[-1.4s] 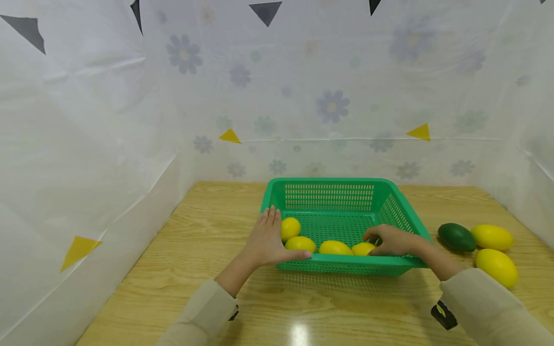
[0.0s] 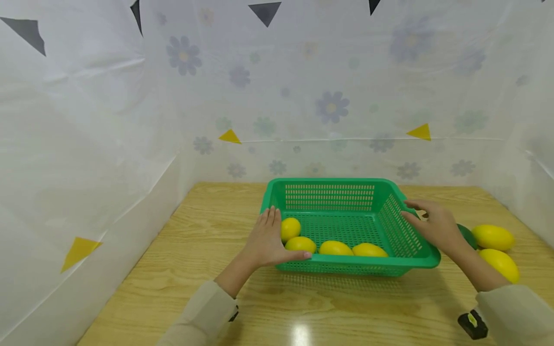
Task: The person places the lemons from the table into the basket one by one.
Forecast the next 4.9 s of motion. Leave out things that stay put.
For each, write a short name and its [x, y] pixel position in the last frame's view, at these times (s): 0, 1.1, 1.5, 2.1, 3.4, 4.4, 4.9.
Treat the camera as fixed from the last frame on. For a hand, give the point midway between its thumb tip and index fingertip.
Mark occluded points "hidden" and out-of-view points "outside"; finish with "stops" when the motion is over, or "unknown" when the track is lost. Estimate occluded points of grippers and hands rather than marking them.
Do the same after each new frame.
dark green lemon: [463, 235] [463, 235] [463, 235] [455, 234] [454, 235] [446, 235] [444, 235]
right hand: [406, 208] [435, 214] [440, 221] [449, 229] [457, 235] [449, 235] [446, 234]

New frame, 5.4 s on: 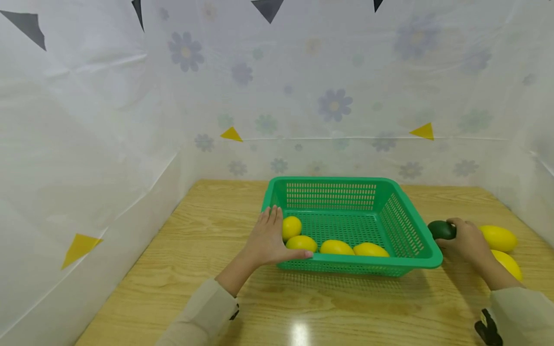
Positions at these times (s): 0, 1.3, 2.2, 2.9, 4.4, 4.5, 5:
dark green lemon: [444, 232] [443, 213] [435, 202] [426, 195] [406, 195] [403, 195] [393, 201]
right hand: [447, 233] [444, 212] [436, 202] [428, 196] [405, 194] [403, 195] [393, 201]

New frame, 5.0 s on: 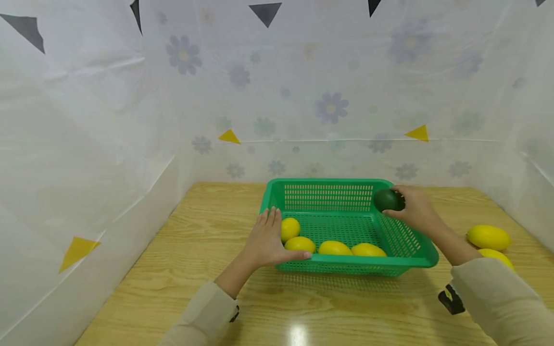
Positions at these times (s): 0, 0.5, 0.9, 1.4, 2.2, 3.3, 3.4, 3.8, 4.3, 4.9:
dark green lemon: [390, 202] [377, 211] [374, 218] [373, 225] [373, 234] [377, 240] stops
right hand: [390, 202] [376, 210] [373, 216] [372, 225] [373, 234] [371, 224] [373, 219] [383, 213] [393, 211] [414, 208]

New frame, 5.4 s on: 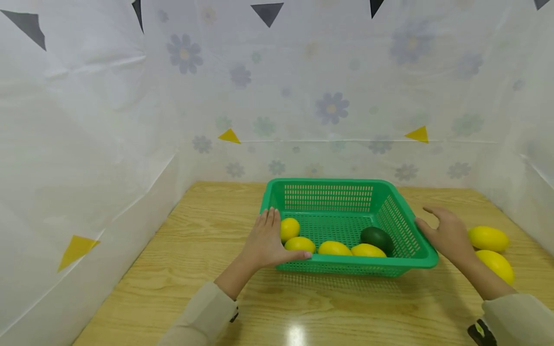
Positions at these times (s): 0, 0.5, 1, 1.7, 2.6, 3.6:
right hand: [422, 213] [433, 216] [437, 221] [449, 229] [466, 237] [483, 249]

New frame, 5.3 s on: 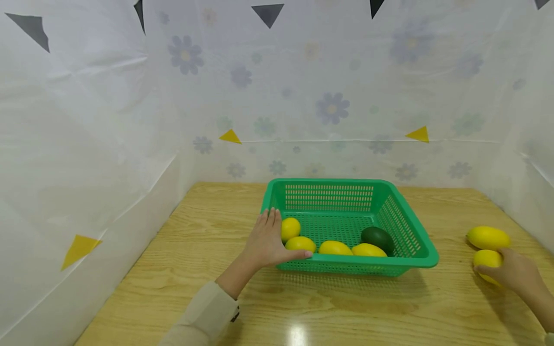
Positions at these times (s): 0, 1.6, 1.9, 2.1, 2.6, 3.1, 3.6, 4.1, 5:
yellow lemon: hidden hidden [469, 249] [465, 246] [458, 240] [456, 234] [451, 228] [447, 220] [431, 211]

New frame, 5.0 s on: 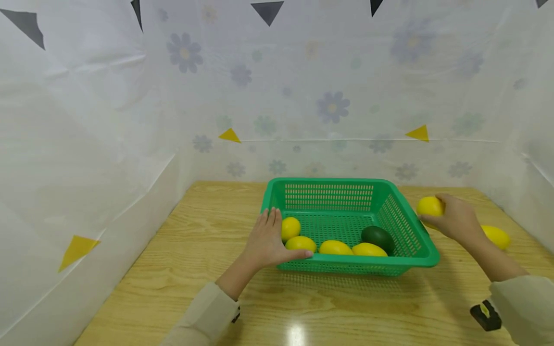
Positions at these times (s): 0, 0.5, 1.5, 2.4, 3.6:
yellow lemon: [432, 210] [428, 206] [407, 204] [382, 203] [365, 206]
right hand: [430, 207] [425, 204] [403, 201] [380, 200] [363, 202]

